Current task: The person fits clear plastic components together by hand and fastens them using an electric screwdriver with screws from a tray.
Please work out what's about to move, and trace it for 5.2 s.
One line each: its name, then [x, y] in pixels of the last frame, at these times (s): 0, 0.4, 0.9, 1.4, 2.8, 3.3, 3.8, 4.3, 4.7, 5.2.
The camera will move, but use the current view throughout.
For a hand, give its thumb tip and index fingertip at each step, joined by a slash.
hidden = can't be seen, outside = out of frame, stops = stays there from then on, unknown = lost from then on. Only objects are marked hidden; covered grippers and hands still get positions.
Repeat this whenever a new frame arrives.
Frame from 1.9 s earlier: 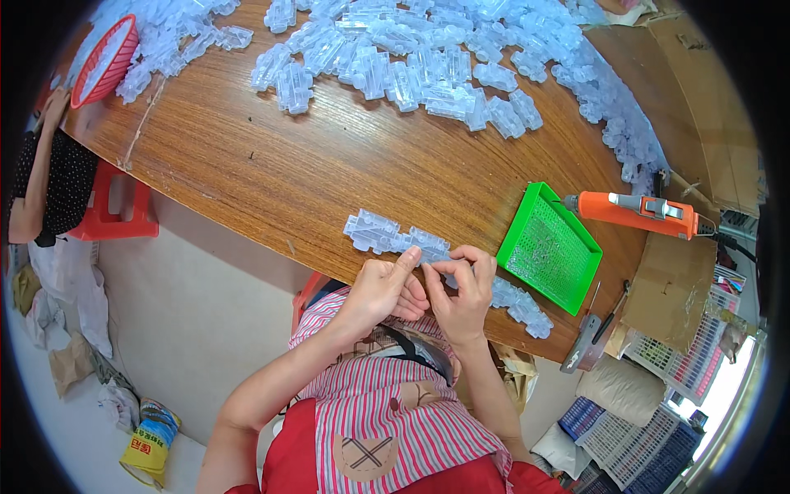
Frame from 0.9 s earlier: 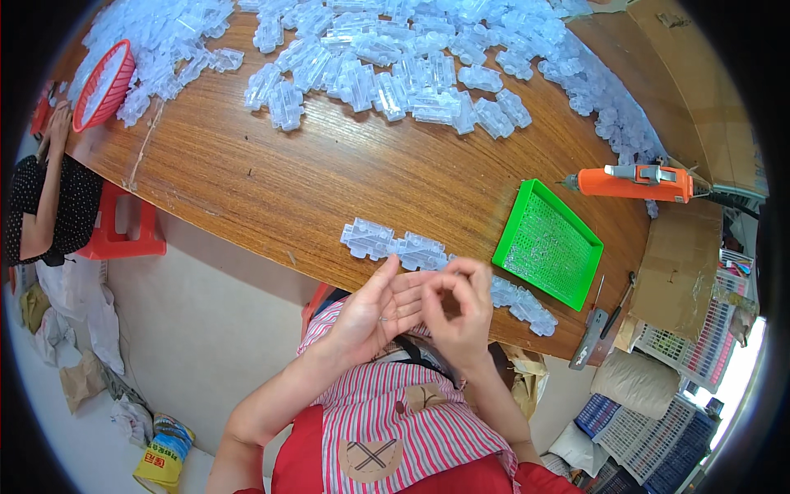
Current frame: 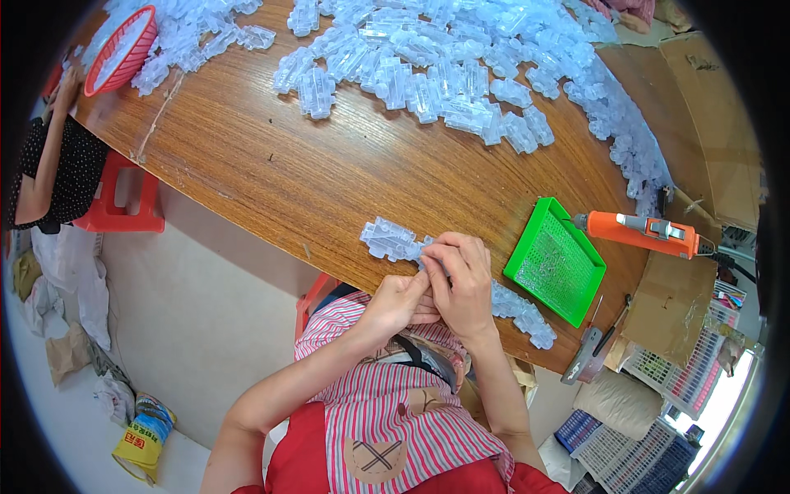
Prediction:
left hand: [425, 266]/[443, 292] [391, 237]/[461, 269] [386, 240]/[447, 253] [387, 238]/[404, 287] [354, 227]/[429, 235] [384, 245]/[374, 219] [384, 242]/[375, 220] [373, 240]/[359, 208] unknown
right hand: [428, 261]/[430, 251] [445, 305]/[447, 295] [417, 313]/[425, 307] [419, 260]/[422, 253] [387, 315]/[390, 307] [402, 261]/[405, 254] [399, 260]/[403, 253] [455, 266]/[460, 256] [529, 274]/[537, 268] [520, 259]/[522, 259]

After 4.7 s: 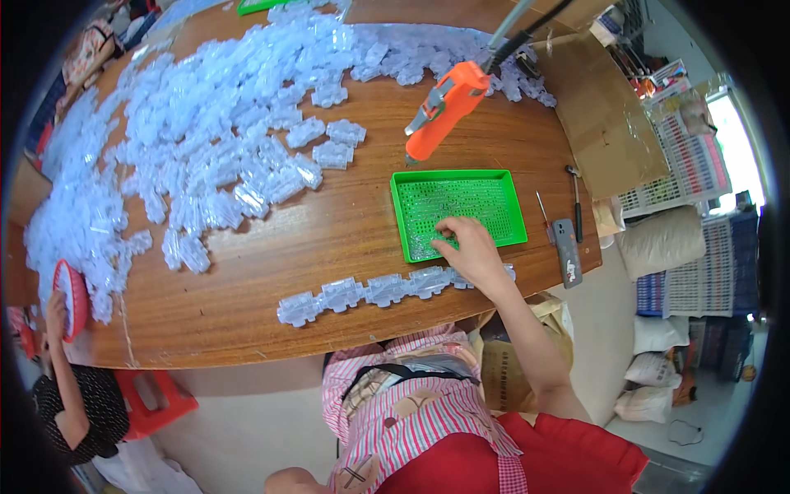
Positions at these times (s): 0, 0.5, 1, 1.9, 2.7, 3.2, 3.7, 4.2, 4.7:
orange electric screwdriver: [446, 111] [446, 111] [446, 111] [446, 111] [430, 108] [521, 149] [572, 248] [568, 250] [559, 224]
left hand: outside outside [320, 338]/[267, 305] [314, 320]/[268, 287] [362, 322]/[355, 296] [492, 293]/[489, 258] [493, 289]/[485, 264] [494, 287]/[483, 265] [425, 307]/[392, 263]
right hand: [439, 241]/[442, 230] [420, 237]/[423, 235] [348, 296]/[349, 291] [300, 314]/[290, 310] [421, 156]/[430, 97] [501, 156]/[497, 151] [544, 241]/[535, 233] [539, 247]/[532, 238] [555, 212]/[524, 208]

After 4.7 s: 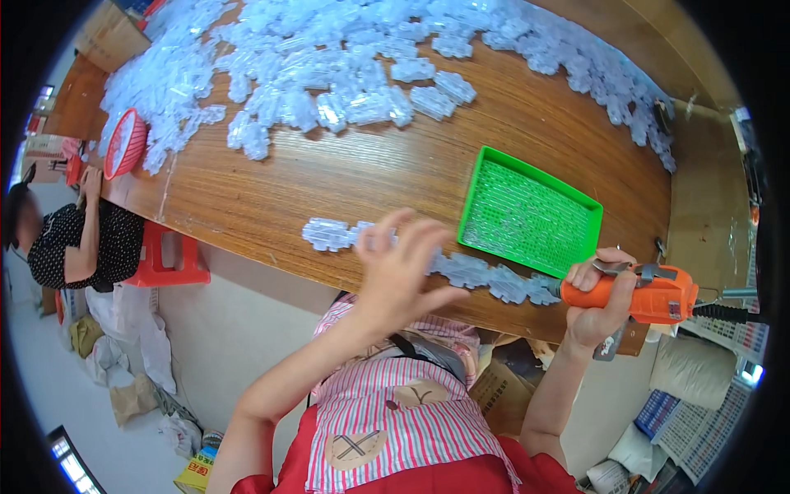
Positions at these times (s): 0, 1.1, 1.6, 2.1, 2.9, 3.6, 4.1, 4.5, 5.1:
orange electric screwdriver: [630, 290] [375, 188] [398, 165] [379, 170] [408, 142] [406, 135] [389, 131] [407, 137] [383, 164]
clear plastic component: [326, 235] [346, 216] [349, 209] [349, 209] [350, 192] [358, 186] stops
left hand: [456, 297]/[445, 235] [356, 234]/[342, 189] [360, 224]/[343, 189] [362, 229]/[345, 191] [367, 215]/[350, 179] [361, 184]/[346, 200] [363, 187]/[353, 204] stops
right hand: [632, 276]/[604, 252] [342, 194]/[337, 171] [383, 160]/[357, 156] [345, 180]/[349, 162] [404, 137]/[363, 127] [382, 129]/[357, 131] [354, 130]/[348, 135] [410, 132]/[361, 134] [349, 178]/[348, 166]

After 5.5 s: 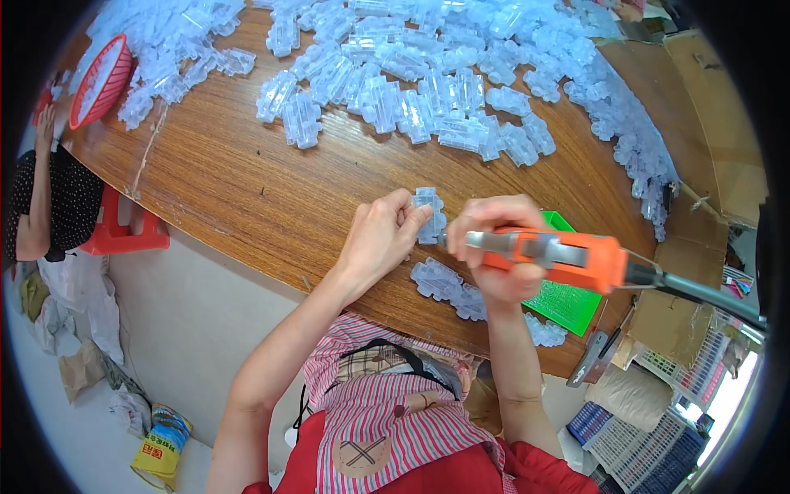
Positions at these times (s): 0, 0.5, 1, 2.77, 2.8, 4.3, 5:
orange electric screwdriver: [543, 254] [602, 282] [576, 294] [567, 277] [566, 277] [553, 288] [617, 297]
clear plastic component: [428, 215] [357, 199] stops
clear plastic component: [436, 279] [436, 279] [447, 250] [444, 249] [446, 250] [444, 233] [398, 205]
left hand: [425, 210]/[408, 225] [416, 274]/[410, 215] [453, 264]/[452, 232] [439, 244]/[423, 250] [439, 244]/[424, 250] [442, 233]/[430, 244] [470, 339]/[500, 297]
right hand: [533, 283]/[473, 207] [619, 300]/[556, 241] [587, 315]/[526, 251] [572, 294]/[514, 239] [567, 293]/[513, 240] [536, 313]/[495, 247] [633, 312]/[580, 256]

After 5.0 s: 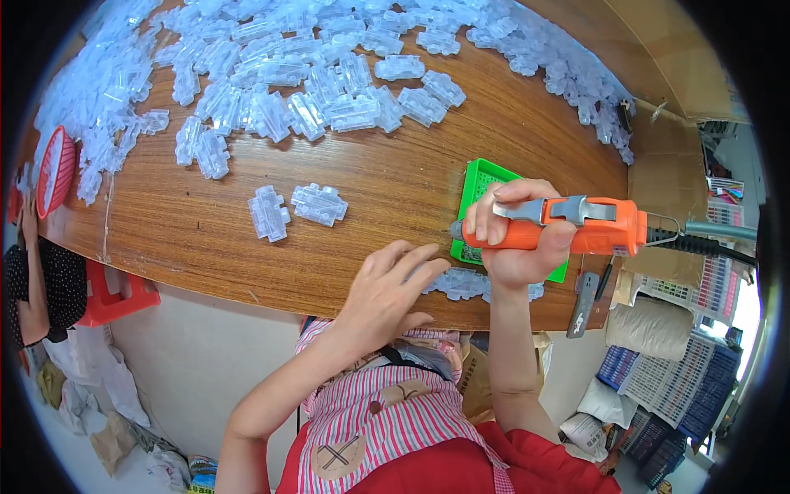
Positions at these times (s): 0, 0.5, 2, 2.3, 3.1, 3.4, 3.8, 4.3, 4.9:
orange electric screwdriver: [555, 226] [527, 250] [514, 250] [506, 248] [510, 266] [495, 272] [544, 259] [580, 246] [526, 264]
clear plastic component: [432, 283] [406, 253] [401, 245] [403, 244] [400, 237] [400, 235] [370, 228] [338, 231] [338, 231]
clear plastic component: [464, 284] [464, 284] [464, 284] [464, 284] [464, 284] [464, 284] [464, 284] [468, 286] [406, 270]
left hand: [428, 315]/[442, 265] [411, 266]/[396, 234] [395, 241]/[382, 253] [398, 244]/[384, 254] [397, 237]/[388, 254] [399, 237]/[389, 253] [366, 226]/[356, 240] [462, 307]/[460, 266] [400, 264]/[379, 268]
right hand: [581, 237]/[498, 194] [535, 272]/[471, 222] [523, 266]/[451, 222] [494, 261]/[441, 224] [494, 285]/[442, 237] [482, 315]/[433, 248] [569, 295]/[487, 220] [607, 253]/[538, 207] [530, 283]/[455, 235]

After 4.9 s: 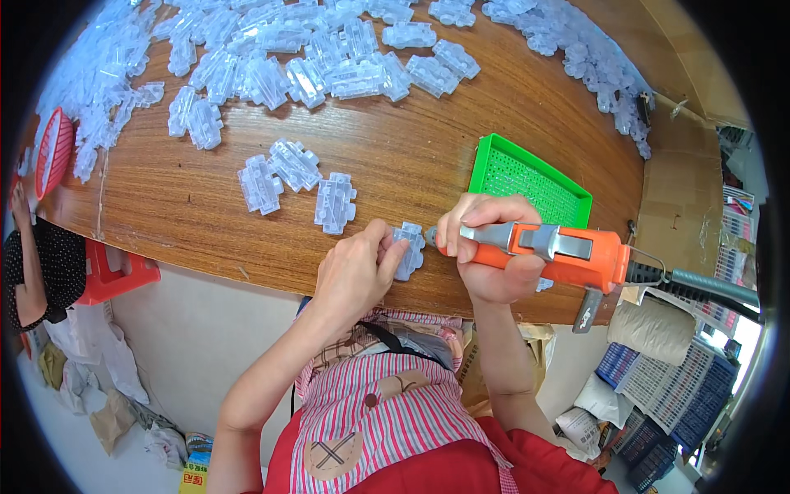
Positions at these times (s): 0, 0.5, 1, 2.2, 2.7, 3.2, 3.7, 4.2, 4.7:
orange electric screwdriver: [543, 251] [518, 253] [546, 265] [558, 267] [536, 258] [581, 246] [627, 266] [580, 286] [554, 285]
clear plastic component: [407, 249] [408, 247] [410, 239] [412, 225] [420, 228] [403, 218] [361, 229] stops
clear plastic component: [499, 278] [499, 278] [499, 278] [499, 278] [499, 278] [499, 278] [517, 282] [436, 260] [435, 260]
left hand: [401, 243]/[379, 246] [406, 247]/[388, 254] [403, 237]/[391, 249] [408, 262]/[404, 225] [399, 235]/[415, 214] [384, 230]/[391, 208] [495, 301]/[509, 268] [443, 282]/[416, 248] [438, 274]/[414, 258]
right hand: [546, 274]/[463, 213] [501, 266]/[445, 222] [557, 292]/[482, 224] [570, 289]/[495, 227] [532, 280]/[474, 222] [606, 275]/[528, 200] [653, 274]/[600, 219] [593, 305]/[530, 241] [558, 300]/[498, 247]

